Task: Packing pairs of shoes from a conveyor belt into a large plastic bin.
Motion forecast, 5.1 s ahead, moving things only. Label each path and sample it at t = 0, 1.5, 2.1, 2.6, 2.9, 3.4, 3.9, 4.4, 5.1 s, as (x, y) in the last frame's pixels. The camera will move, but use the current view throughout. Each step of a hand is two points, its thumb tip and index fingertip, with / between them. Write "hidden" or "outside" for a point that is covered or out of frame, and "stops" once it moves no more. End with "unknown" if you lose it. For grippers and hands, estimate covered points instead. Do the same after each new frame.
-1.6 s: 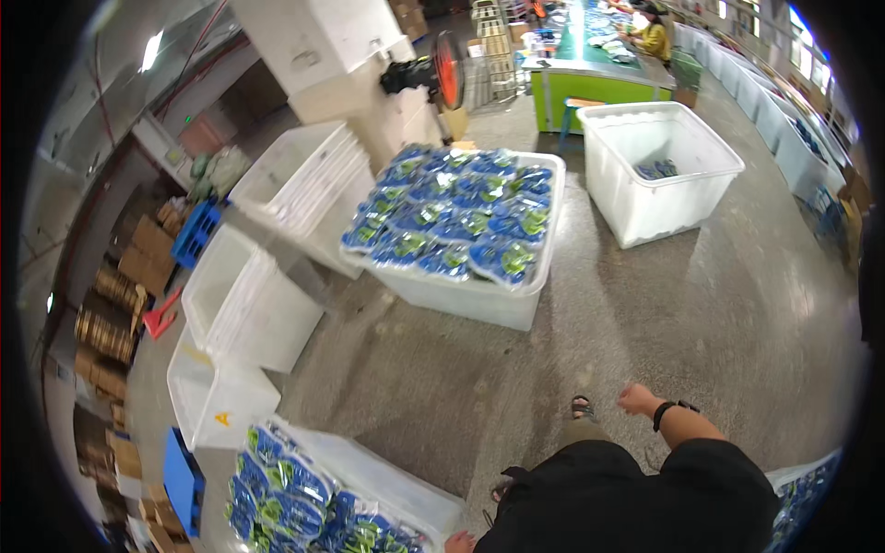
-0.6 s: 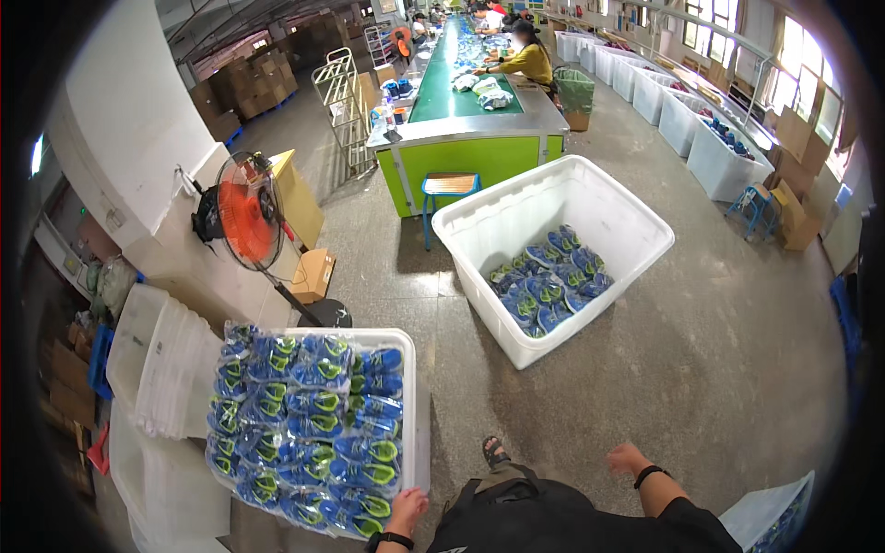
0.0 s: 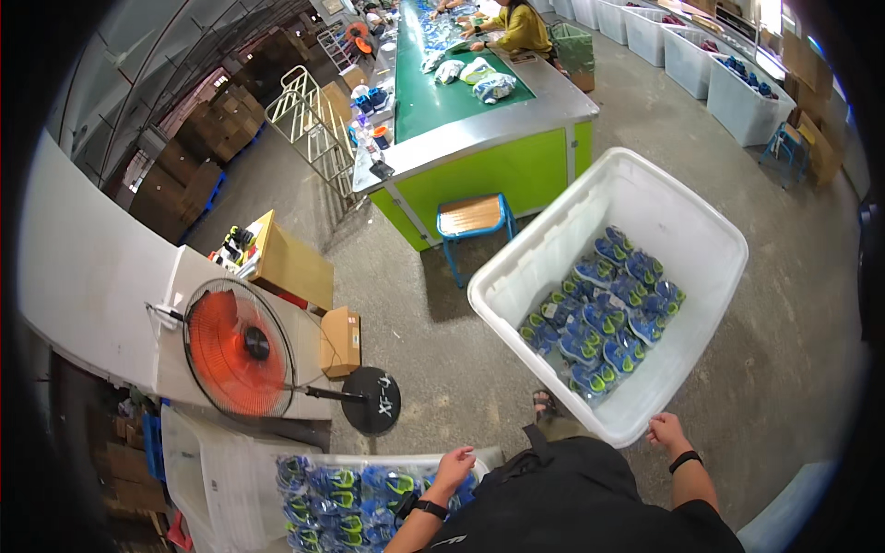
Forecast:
bagged pair of blue and green shoes: (494, 87) (494, 87) (494, 87) (494, 87) (504, 91) (510, 75) (517, 88) (525, 83) (565, 85)
left hand: (471, 455)/(472, 447) (412, 226)/(418, 227) (453, 175)/(457, 177) (488, 126)/(488, 122) (496, 103)/(489, 98) (499, 98)/(497, 93) (501, 111)/(497, 116) (507, 103)/(514, 104) (559, 98)/(573, 103)
right hand: (649, 425)/(648, 423) (494, 365)/(498, 370) (488, 349)/(489, 352) (516, 328)/(516, 333) (558, 238)/(563, 247) (577, 158)/(585, 163) (576, 126)/(583, 128) (569, 130)/(578, 133) (587, 129)/(587, 136)

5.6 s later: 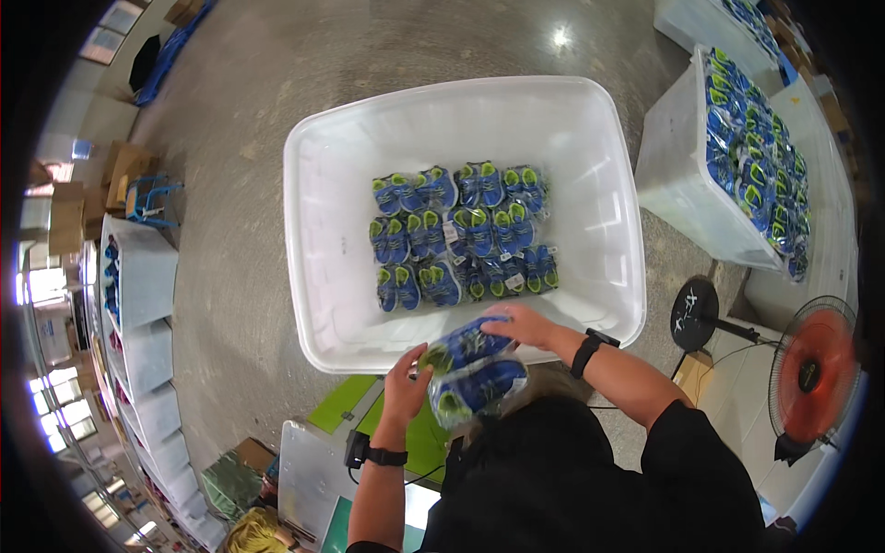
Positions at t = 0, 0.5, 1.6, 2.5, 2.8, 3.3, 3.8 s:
bagged pair of blue and green shoes: (474, 371) (521, 245) (507, 230) stops
bagged pair of blue and green shoes: outside outside outside outside outside (385, 529) (417, 519)
left hand: (430, 369)/(425, 347) (422, 356)/(418, 350) (422, 342)/(421, 336) (426, 544)/(418, 536) outside (378, 533)/(379, 547) (444, 541)/(438, 540)
right hand: (484, 335)/(482, 321) (561, 252)/(553, 254) (492, 278)/(492, 277) (472, 342)/(460, 329) (434, 391)/(418, 381) (439, 417)/(424, 405) (439, 453)/(421, 449)

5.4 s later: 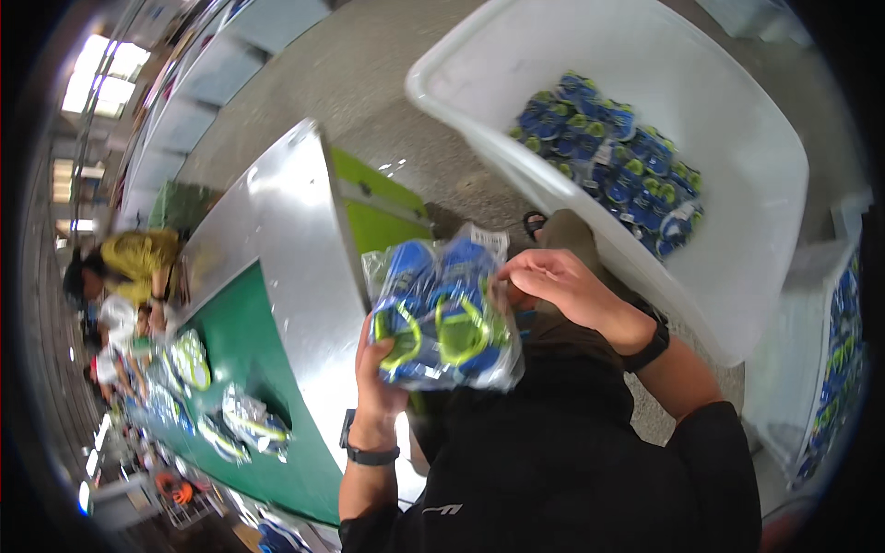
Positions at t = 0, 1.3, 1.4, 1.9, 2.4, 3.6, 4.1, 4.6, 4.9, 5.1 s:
bagged pair of blue and green shoes: (440, 311) (669, 236) stops
bagged pair of blue and green shoes: (256, 422) hidden hidden (288, 411) (277, 390) (349, 345) (479, 341) (622, 212) (657, 178) (645, 217)
left hand: (386, 341)/(395, 304) (267, 352)/(265, 340) (261, 367)/(256, 358) (260, 412)/(248, 429) (278, 420)/(281, 408) (319, 369)/(304, 344) (422, 347)/(429, 293) (354, 294)/(355, 281) (325, 306)/(328, 297) (325, 307)/(327, 298)
right hand: (514, 276)/(501, 268) (674, 259)/(678, 253) (647, 237)/(647, 223) (631, 215)/(630, 203) (633, 212)/(634, 201) (624, 215)/(625, 203) (517, 248)/(499, 251) (658, 181)/(643, 172) (693, 190)/(685, 190) (669, 237)/(668, 243)

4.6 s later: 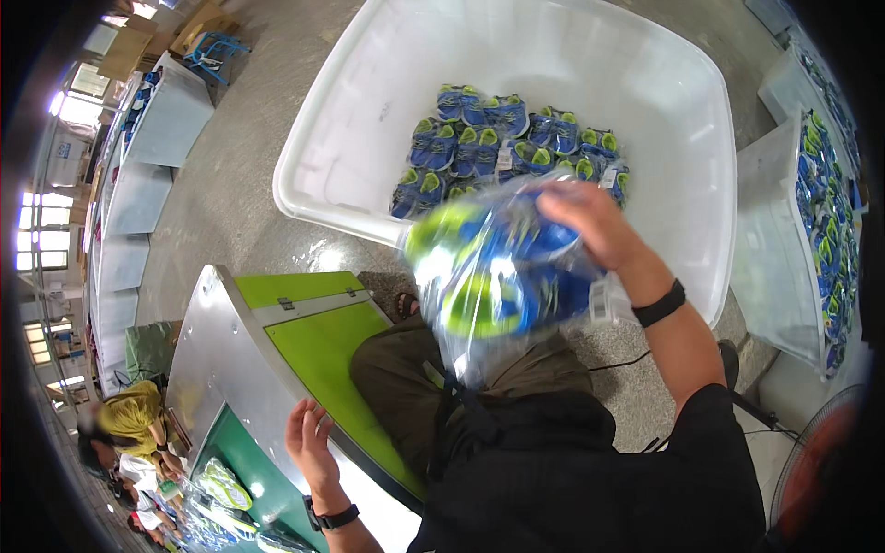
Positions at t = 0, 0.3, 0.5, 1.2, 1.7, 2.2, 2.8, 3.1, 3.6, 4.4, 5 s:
bagged pair of blue and green shoes: (505, 270) (557, 182) (565, 216) hidden hidden hidden hidden hidden hidden (562, 225) (562, 225)
bagged pair of blue and green shoes: (279, 550) (279, 550) (279, 550) (279, 550) (279, 550) (293, 540) (282, 517) (285, 510) (283, 470) (419, 454) (451, 411)
left hand: (307, 415)/(304, 400) (292, 426)/(291, 417) (293, 427)/(291, 418) (253, 455)/(249, 449) (277, 515)/(277, 530) (305, 527)/(304, 537) (294, 510)/(294, 505) (290, 522)/(282, 498) (282, 483)/(276, 455) (342, 415)/(377, 387) (375, 375)/(408, 361)
right hand: (542, 206)/(527, 198) (602, 173)/(593, 174) (598, 223)/(600, 227) (538, 234)/(529, 219) (535, 211)/(537, 199) (538, 200)/(544, 194) (526, 226)/(529, 219) (534, 229)/(536, 212) (520, 234)/(513, 222) (396, 417)/(388, 395) (420, 332)/(420, 358)

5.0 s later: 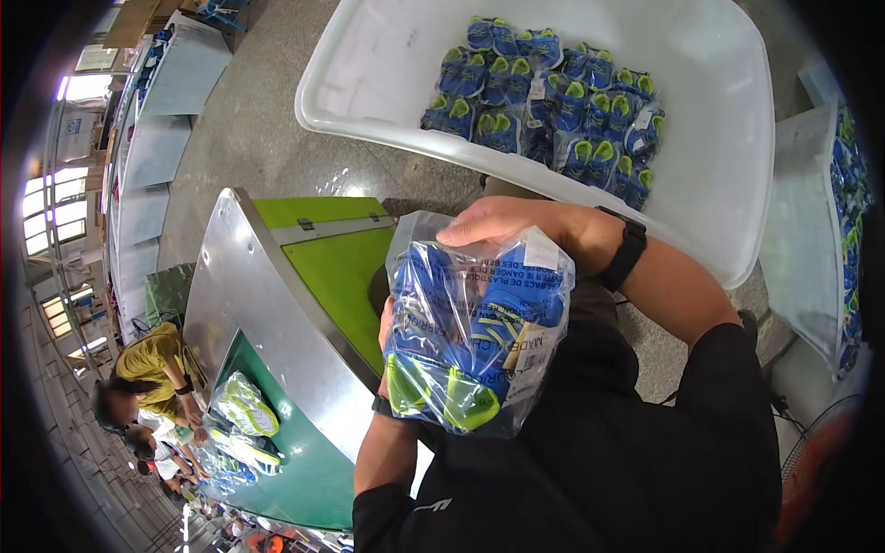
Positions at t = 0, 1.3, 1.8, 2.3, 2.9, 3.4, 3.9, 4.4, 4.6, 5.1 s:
bagged pair of blue and green shoes: (473, 329) (564, 146) (554, 130) (541, 129) hidden hidden hidden hidden hidden hidden
bagged pair of blue and green shoes: (245, 405) (245, 405) (245, 405) (245, 405) (245, 405) (245, 405) (245, 405) (281, 353) (285, 357) (371, 413)
left hand: (393, 293)/(429, 280) (382, 333)/(400, 324) (386, 336)/(402, 328) (399, 331)/(412, 320) (360, 363)/(373, 341) (202, 534)/(204, 523) (204, 454)/(204, 455) (264, 379)/(264, 382) (275, 386)/(267, 392) (372, 461)/(340, 467)
right hand: (443, 235)/(442, 268) (612, 114)/(597, 114) (589, 154)/(593, 156) (534, 169)/(536, 156) (533, 172)/(528, 144) (520, 167)/(522, 142) (528, 161)/(525, 131) (442, 184)/(416, 154) (399, 256)/(373, 231) (364, 333)/(336, 319)

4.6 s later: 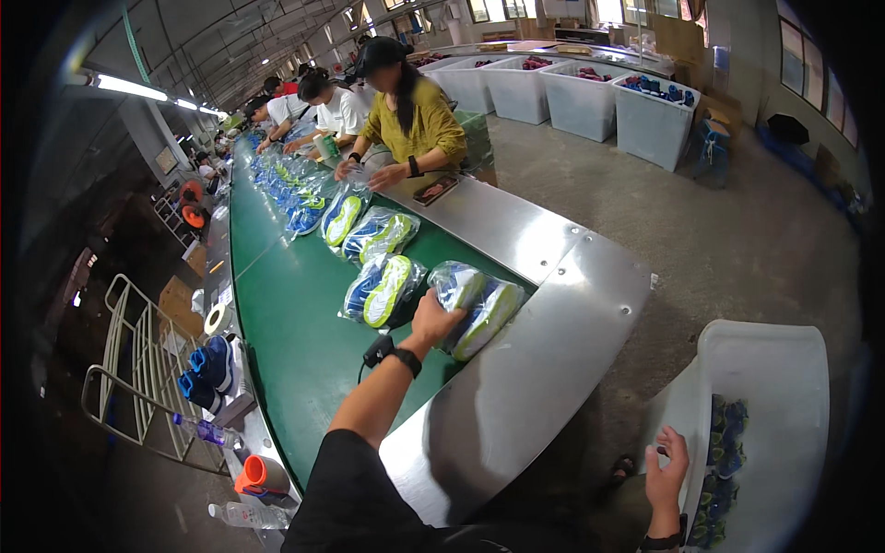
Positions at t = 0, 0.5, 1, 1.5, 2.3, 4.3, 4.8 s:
bagged pair of blue and green shoes: (473, 311) (470, 415) (487, 413) (558, 431) (739, 443) hidden hidden
bagged pair of blue and green shoes: (383, 290) (383, 290) (383, 290) (383, 290) (383, 290) (425, 320) (430, 332)
left hand: (461, 311)/(442, 294) (413, 437)/(411, 410) (419, 395)/(424, 378) (505, 402)/(494, 379) (520, 374)/(521, 370) (420, 315)/(400, 298) (416, 340)/(413, 343)
right hand: (652, 450)/(666, 428) (599, 441)/(607, 416) (502, 435)/(516, 408) (572, 444)/(576, 431) (748, 462)/(740, 451) (693, 478)/(710, 466) (689, 482)/(708, 469)

